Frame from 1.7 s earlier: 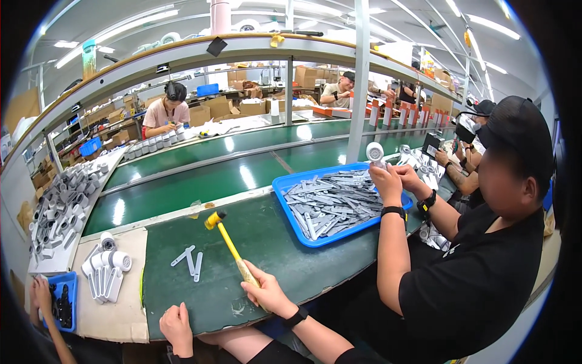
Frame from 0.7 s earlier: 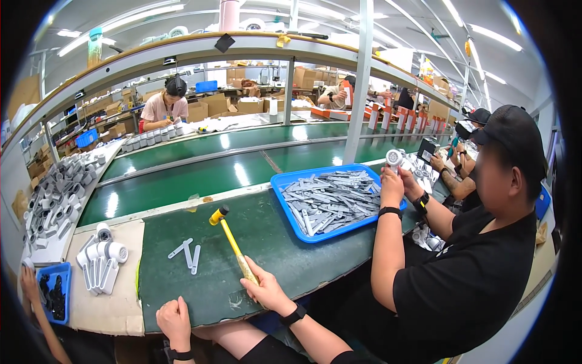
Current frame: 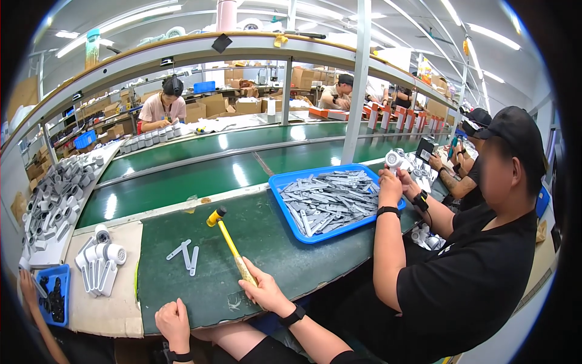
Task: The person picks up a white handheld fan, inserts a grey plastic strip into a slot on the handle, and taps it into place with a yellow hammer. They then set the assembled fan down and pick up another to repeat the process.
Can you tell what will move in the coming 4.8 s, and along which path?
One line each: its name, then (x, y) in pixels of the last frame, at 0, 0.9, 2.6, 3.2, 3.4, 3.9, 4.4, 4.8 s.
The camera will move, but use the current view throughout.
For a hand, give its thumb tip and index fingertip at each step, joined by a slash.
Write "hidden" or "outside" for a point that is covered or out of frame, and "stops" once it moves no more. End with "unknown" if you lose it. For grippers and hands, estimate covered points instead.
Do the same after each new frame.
yellow hammer: (233, 249) (264, 285) (264, 307) (253, 314) (252, 317) (260, 310) (274, 290) (280, 283)
white handheld fan: hidden (273, 231) (236, 283) (235, 282) (235, 282) (234, 282) (233, 285) (223, 295)
left hand: (179, 302)/(177, 315) (209, 302)/(203, 302) (233, 298)/(223, 295) (235, 299)/(223, 299) (236, 299)/(224, 299) (236, 300)/(225, 296) (236, 300)/(226, 296) (210, 299)/(215, 290)
right hand: (240, 283)/(243, 257) (279, 334)/(278, 301) (302, 330)/(287, 307) (301, 335)/(282, 315) (304, 337)/(285, 317) (305, 331)/(286, 310) (312, 315)/(298, 292) (315, 318)/(303, 295)

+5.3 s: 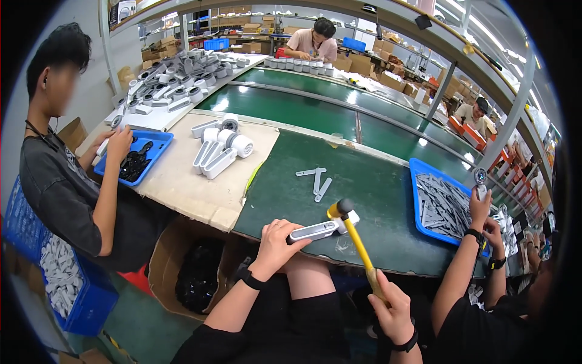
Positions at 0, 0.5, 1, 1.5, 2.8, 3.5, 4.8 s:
yellow hammer: (361, 249) (350, 256) (335, 260) (358, 251) (377, 213) stops
white handheld fan: (324, 228) (325, 228) (328, 225) (332, 225) (234, 177) stops
left hand: (308, 241)/(301, 232) (309, 242)/(304, 232) (309, 241)/(298, 235) (314, 240)/(310, 226) (277, 216)/(278, 211) (283, 230)/(284, 228) (323, 262)/(319, 234)
right hand: (372, 299)/(379, 271) (365, 298)/(368, 271) (354, 300)/(356, 274) (365, 293)/(372, 267) (345, 310)/(338, 304) (462, 227)/(462, 223) (352, 266)/(343, 259)

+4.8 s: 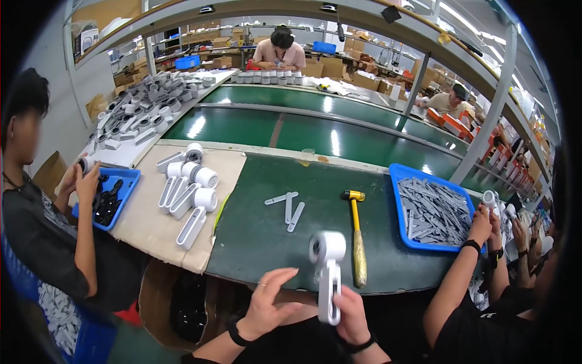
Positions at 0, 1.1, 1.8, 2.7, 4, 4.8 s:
yellow hammer: (356, 235) (356, 235) (356, 235) (356, 235) (354, 236) (362, 291)
white handheld fan: (328, 271) (309, 261) (309, 262) (311, 261) (303, 258) (303, 258)
grey plastic strip: (288, 208) (288, 208) (288, 208) (288, 208) (290, 208) (299, 228)
left hand: (300, 298)/(292, 270) (281, 279)/(276, 268) (274, 281)/(272, 275) (279, 272)/(281, 268) (283, 215)/(292, 212) (293, 235)/(294, 229)
right hand: (333, 297)/(324, 290) (296, 298)/(295, 269) (289, 297)/(286, 271) (290, 289)/(286, 260) (355, 265)/(370, 240) (366, 343)/(356, 309)

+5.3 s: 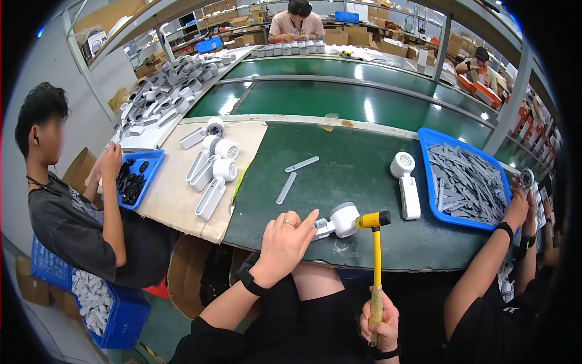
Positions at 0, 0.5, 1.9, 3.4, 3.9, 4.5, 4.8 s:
yellow hammer: (377, 268) (372, 270) (351, 258) (366, 254) (363, 253) (355, 257) (359, 253)
left hand: (312, 232)/(317, 212) (312, 234)/(320, 214) (312, 235)/(309, 221) (321, 229)/(323, 220) (321, 227)/(319, 220) (316, 233)/(310, 222) (315, 236)/(308, 226)
right hand: (371, 328)/(370, 287) (367, 329)/(368, 289) (365, 301)/(367, 269) (372, 304)/(377, 272) (373, 301)/(376, 266) (368, 303)/(369, 270) (369, 304)/(371, 269)

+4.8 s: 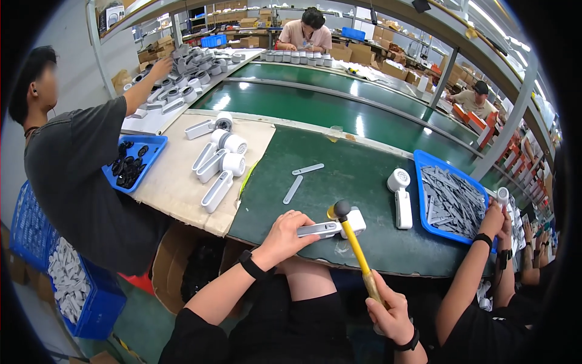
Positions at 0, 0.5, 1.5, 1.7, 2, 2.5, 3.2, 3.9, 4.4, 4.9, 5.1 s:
yellow hammer: (359, 255) (342, 260) (327, 259) (326, 261) (355, 255) (372, 252) (352, 259) (328, 263) (337, 263) (361, 257) (367, 251)
white handheld fan: (332, 227) (333, 227) (334, 226) (334, 227) (332, 227) (330, 227) (328, 229) (344, 223) (338, 221) (330, 226) (328, 225)
grey plastic strip: (315, 228) (310, 231) (318, 226) (318, 227) (314, 228) (314, 227) (310, 229) (327, 225) (320, 223) (314, 227) (312, 226)
left hand: (317, 238)/(311, 228) (316, 239)/(310, 229) (303, 238)/(301, 227) (304, 238)/(301, 228) (306, 240)/(302, 228) (306, 239)/(301, 228) (306, 240)/(301, 230) (312, 235)/(303, 228) (310, 234)/(303, 224) (305, 238)/(300, 227) (304, 239)/(299, 227)
right hand: (366, 302)/(369, 271) (358, 305)/(359, 275) (347, 301)/(345, 272) (347, 305)/(346, 274) (365, 302)/(368, 272) (375, 302)/(381, 271) (365, 301)/(369, 272) (345, 296)/(345, 272) (350, 295)/(350, 270) (369, 298)/(376, 269) (369, 296)/(374, 268)

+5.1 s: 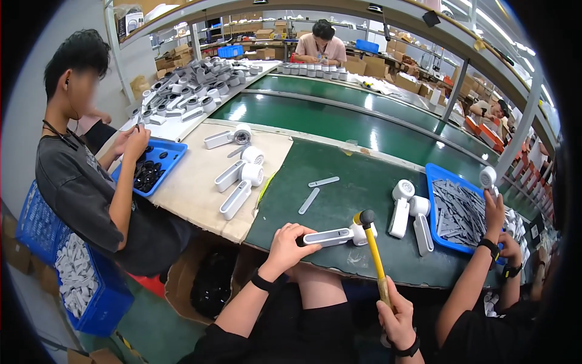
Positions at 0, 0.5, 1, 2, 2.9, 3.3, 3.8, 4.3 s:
yellow hammer: (377, 260) (356, 261) (352, 267) (375, 272) (371, 272) (371, 275) stops
white handheld fan: (340, 236) (342, 235) (342, 235) (325, 230) (323, 233) (323, 233) (329, 231) (328, 231)
grey plastic strip: (309, 200) (309, 200) (309, 200) (309, 200) (306, 192) (305, 220) (318, 226) (323, 228)
left hand: (317, 248)/(313, 236) (318, 246)/(313, 235) (321, 246)/(316, 235) (292, 217)/(300, 230) (309, 198)/(305, 188) (311, 224)/(305, 221) (312, 227)/(316, 220) (320, 230)/(323, 221)
right hand: (377, 304)/(384, 277) (360, 308)/(363, 281) (363, 306)/(366, 281) (373, 313)/(381, 288) (369, 313)/(377, 289) (368, 313)/(376, 289) (366, 317)/(375, 292) (366, 319)/(375, 294)

